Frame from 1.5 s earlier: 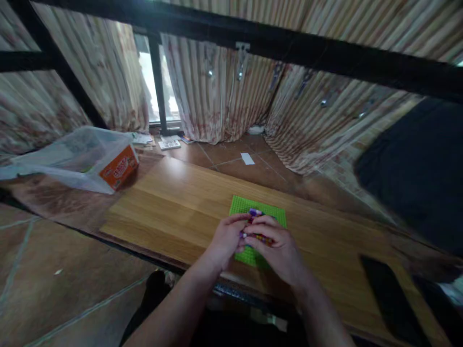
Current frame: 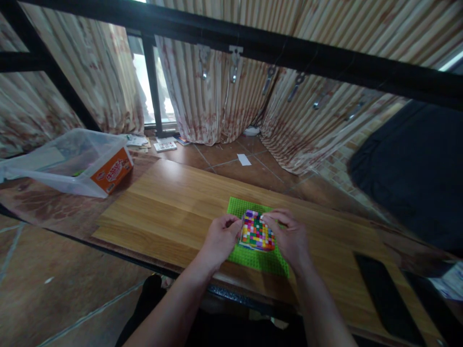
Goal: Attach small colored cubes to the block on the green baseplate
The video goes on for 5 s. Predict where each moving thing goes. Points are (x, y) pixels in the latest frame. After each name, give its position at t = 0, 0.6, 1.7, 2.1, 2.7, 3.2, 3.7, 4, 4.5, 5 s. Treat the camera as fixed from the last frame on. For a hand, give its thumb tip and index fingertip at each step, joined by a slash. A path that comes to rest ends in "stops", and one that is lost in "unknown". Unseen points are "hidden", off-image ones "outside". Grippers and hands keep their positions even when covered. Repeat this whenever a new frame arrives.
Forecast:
handful of small colored cubes: hidden hidden hidden (238, 235) (234, 231) (230, 232) (224, 227) (224, 226) (226, 225) hidden
small pink cube: hidden hidden (256, 228) (261, 218) (254, 215) hidden hidden hidden hidden hidden
small green cube: hidden hidden hidden hidden hidden hidden hidden (228, 232) (230, 230) (251, 220)
left hand: (246, 220)/(242, 230) (247, 223)/(244, 231) (260, 226)/(253, 234) (250, 221)/(246, 225) (240, 215)/(244, 220) (233, 213)/(242, 218) (225, 211)/(226, 208) (224, 210)/(226, 207) (227, 209)/(233, 208) (251, 217)/(245, 229)
right hand: (265, 217)/(262, 218) (254, 213)/(255, 211) (258, 229)/(251, 227) (264, 217)/(261, 218) (256, 215)/(257, 210) (255, 214)/(255, 211) (266, 213)/(263, 212) (233, 236)/(228, 230) (233, 234)/(230, 234) (251, 224)/(248, 221)

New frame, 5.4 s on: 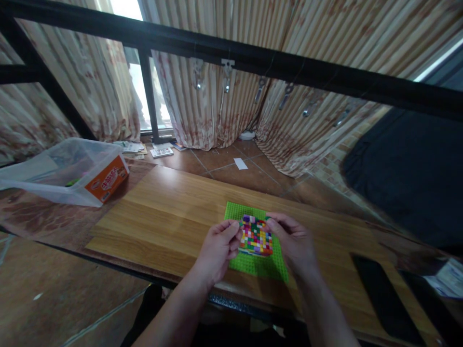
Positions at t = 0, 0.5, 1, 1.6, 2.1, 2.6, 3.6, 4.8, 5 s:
small green cube: (267, 219) (260, 219) (257, 221) (258, 221) (257, 218) hidden hidden hidden hidden
left hand: (244, 224)/(238, 232) (241, 223)/(234, 230) (239, 222)/(233, 230) (239, 222)/(233, 230) (238, 223)/(233, 230) (242, 223)/(236, 232) (240, 221)/(242, 227) (228, 216)/(241, 224) (227, 218)/(239, 220)
right hand: (268, 221)/(265, 218) (264, 221)/(258, 218) (259, 222)/(256, 223) (259, 223)/(259, 223) (256, 218)/(255, 218) (256, 218)/(253, 219) (271, 217)/(267, 217) (260, 219)/(254, 219) (260, 219)/(254, 219)

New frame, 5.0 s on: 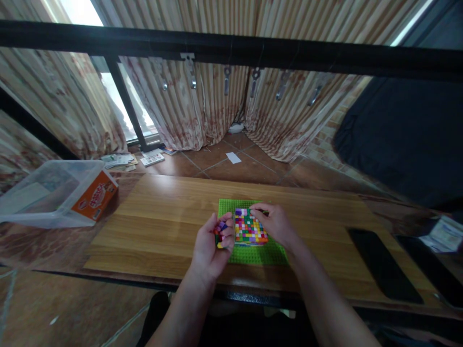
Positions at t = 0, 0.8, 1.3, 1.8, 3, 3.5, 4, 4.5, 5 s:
handful of small colored cubes: (221, 233) (218, 230) (219, 229) (226, 236) (221, 232) (222, 230) (225, 235) (230, 238) (229, 238)
small yellow cube: (220, 246) (224, 233) (221, 236) (233, 220) (222, 240) hidden hidden hidden hidden
small green cube: hidden hidden hidden hidden (217, 240) (226, 231) (234, 222) stops
left hand: (218, 216)/(229, 216) (215, 214)/(220, 210) (218, 216)/(224, 214) (233, 220)/(233, 227) (222, 218)/(224, 217) (224, 218)/(228, 217) (226, 215)/(232, 222) (237, 222)/(235, 231) (235, 222)/(235, 229)
right hand: (252, 211)/(246, 211) (225, 238)/(219, 231) (224, 238)/(221, 241) (237, 222)/(233, 223) (230, 237)/(223, 236) (222, 244)/(217, 241) (241, 224)/(234, 226) (238, 227)/(235, 229) (243, 226)/(239, 224)

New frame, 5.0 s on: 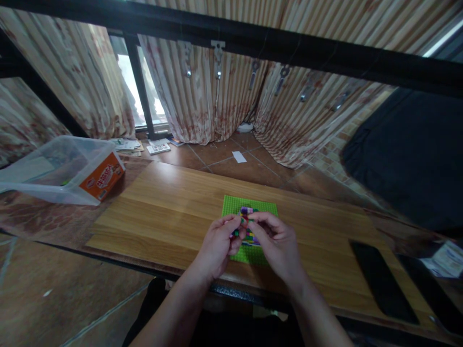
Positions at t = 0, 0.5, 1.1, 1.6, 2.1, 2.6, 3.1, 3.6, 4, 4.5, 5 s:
handful of small colored cubes: (235, 234) (234, 235) (233, 235) (231, 237) (223, 230) (223, 230) (223, 232) (222, 232) (222, 233) (227, 233) (227, 230)
small green cube: (245, 220) (248, 223) (251, 226) (258, 220) (263, 215) (261, 215) (256, 215) hidden hidden hidden hidden
left hand: (244, 219)/(242, 226) (248, 221)/(246, 239) (243, 220)/(243, 232) (235, 223)/(238, 223) (228, 218)/(232, 219) (229, 217)/(232, 219) (228, 217)/(232, 219) (227, 217)/(231, 219) (227, 217)/(231, 219) (231, 217)/(235, 221) (228, 210)/(239, 218)
right hand: (250, 224)/(246, 221) (246, 226)/(239, 227) (252, 230)/(248, 227) (240, 232)/(229, 226) (267, 215)/(267, 210) (265, 216)/(259, 207) (259, 213)/(261, 198) (266, 207)/(265, 202) (256, 207)/(253, 209) (256, 208)/(253, 211) (254, 217)/(248, 214)

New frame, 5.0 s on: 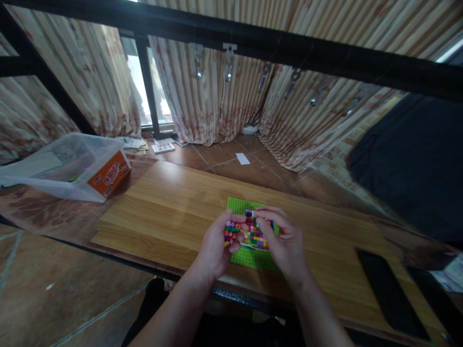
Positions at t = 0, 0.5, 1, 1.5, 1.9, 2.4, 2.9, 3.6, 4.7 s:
small dark green cube: (235, 230) (237, 233) (257, 217) (246, 214) (247, 217) (246, 215) (249, 218) hidden hidden
small teal green cube: hidden hidden hidden hidden hidden hidden hidden (240, 225) (250, 217)
left hand: (233, 212)/(243, 221) (238, 215)/(246, 226) (242, 221)/(246, 225) (239, 219)/(243, 218) (242, 222)/(248, 218) (242, 224)/(250, 219) (234, 217)/(240, 215) (237, 214)/(245, 209) (238, 222)/(241, 218)
right hand: (259, 220)/(253, 217) (239, 236)/(235, 235) (263, 220)/(258, 220) (251, 217)/(249, 214) (250, 216)/(250, 215) (249, 215)/(253, 215) (269, 210)/(267, 208) (246, 228)/(238, 222) (253, 217)/(252, 218)

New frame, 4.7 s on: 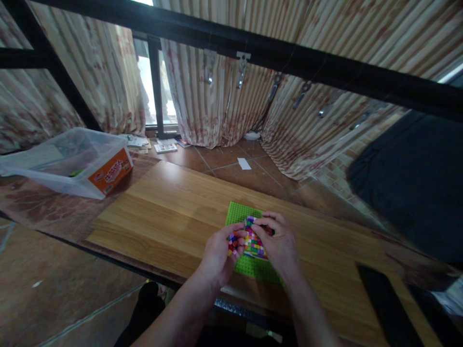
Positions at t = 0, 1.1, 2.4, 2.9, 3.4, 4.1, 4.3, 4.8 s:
left hand: (239, 229)/(242, 225) (224, 215)/(239, 219) (229, 222)/(238, 224) (238, 228)/(241, 226) stops
right hand: (255, 224)/(254, 225) (269, 218)/(267, 214) (265, 224)/(264, 222) (258, 228)/(252, 223) (256, 227)/(251, 223) (257, 227)/(253, 228) stops

